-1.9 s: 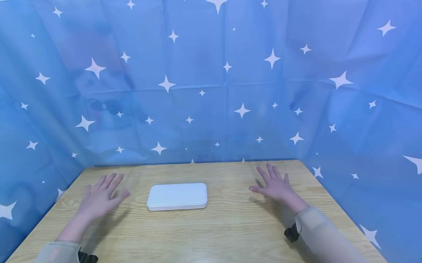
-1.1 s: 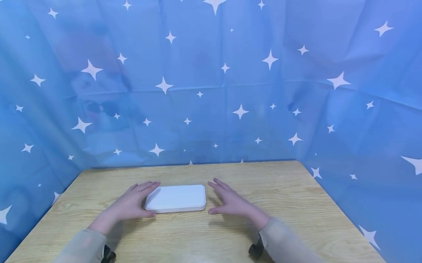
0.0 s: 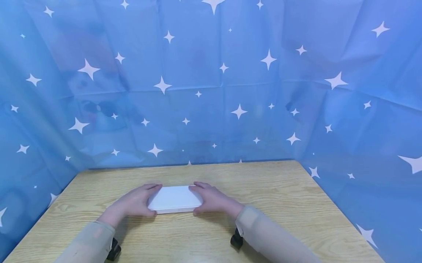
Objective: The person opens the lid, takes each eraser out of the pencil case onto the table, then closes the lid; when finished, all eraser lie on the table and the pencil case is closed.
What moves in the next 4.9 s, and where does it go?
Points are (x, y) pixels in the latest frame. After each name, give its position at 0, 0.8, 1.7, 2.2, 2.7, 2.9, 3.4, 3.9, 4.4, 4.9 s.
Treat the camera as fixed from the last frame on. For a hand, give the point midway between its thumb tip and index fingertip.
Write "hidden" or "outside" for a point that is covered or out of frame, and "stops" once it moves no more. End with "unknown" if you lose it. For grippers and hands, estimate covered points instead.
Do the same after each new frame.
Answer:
left hand: (164, 198) (164, 200) (164, 199) (161, 194) (158, 190) (159, 189) (160, 191) (158, 194) stops
right hand: (196, 200) (195, 199) (195, 193) (196, 182) (202, 174) (205, 175) (207, 177) (207, 179) stops

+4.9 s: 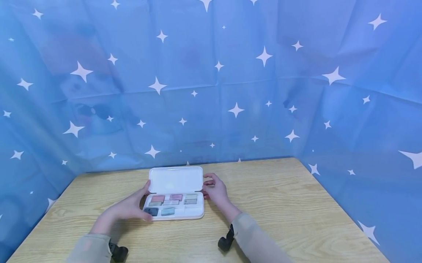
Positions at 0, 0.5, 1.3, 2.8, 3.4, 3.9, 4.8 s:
right hand: (208, 181) (207, 184) (206, 186) (200, 195) (196, 198) stops

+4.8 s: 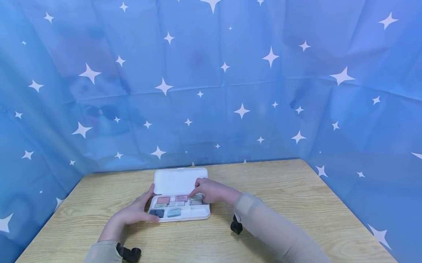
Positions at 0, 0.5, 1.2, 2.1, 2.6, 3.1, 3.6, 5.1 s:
pale green eraser: (196, 197) (197, 197) (200, 191) (221, 183) (224, 184) (225, 189) (225, 193) (224, 193)
right hand: (202, 198) (202, 198) (205, 192) (226, 183) (228, 185) (229, 191) (228, 195) (228, 196)

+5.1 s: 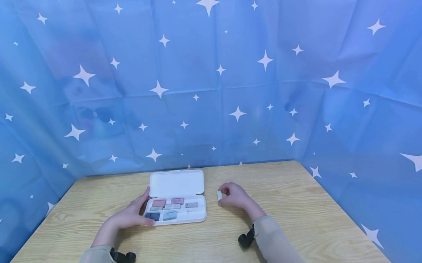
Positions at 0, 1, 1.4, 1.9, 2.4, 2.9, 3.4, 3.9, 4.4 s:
gray eraser: (192, 205) (192, 205) (192, 205) (192, 205) (192, 205) (192, 204) (194, 200) (197, 202) (211, 193)
right hand: (224, 198) (202, 201) (197, 203) (196, 205) (196, 205) (197, 204) (198, 199) (203, 202) (217, 194)

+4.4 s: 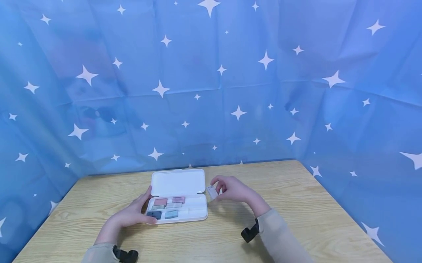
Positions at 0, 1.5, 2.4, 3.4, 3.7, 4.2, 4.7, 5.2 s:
gray eraser: (212, 192) (231, 192) stops
right hand: (218, 193) (236, 193) (236, 195) (217, 187) (198, 192) (184, 199) stops

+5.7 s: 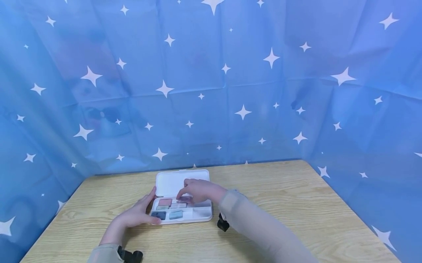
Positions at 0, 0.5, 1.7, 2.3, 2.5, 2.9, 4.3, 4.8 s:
pinkish purple eraser: (185, 199) (196, 194) (230, 191) (243, 189) (245, 189) (246, 191) (246, 193) hidden
right hand: (187, 201) (198, 195) (234, 190) (247, 190) (249, 191) (251, 193) (250, 194) (239, 189)

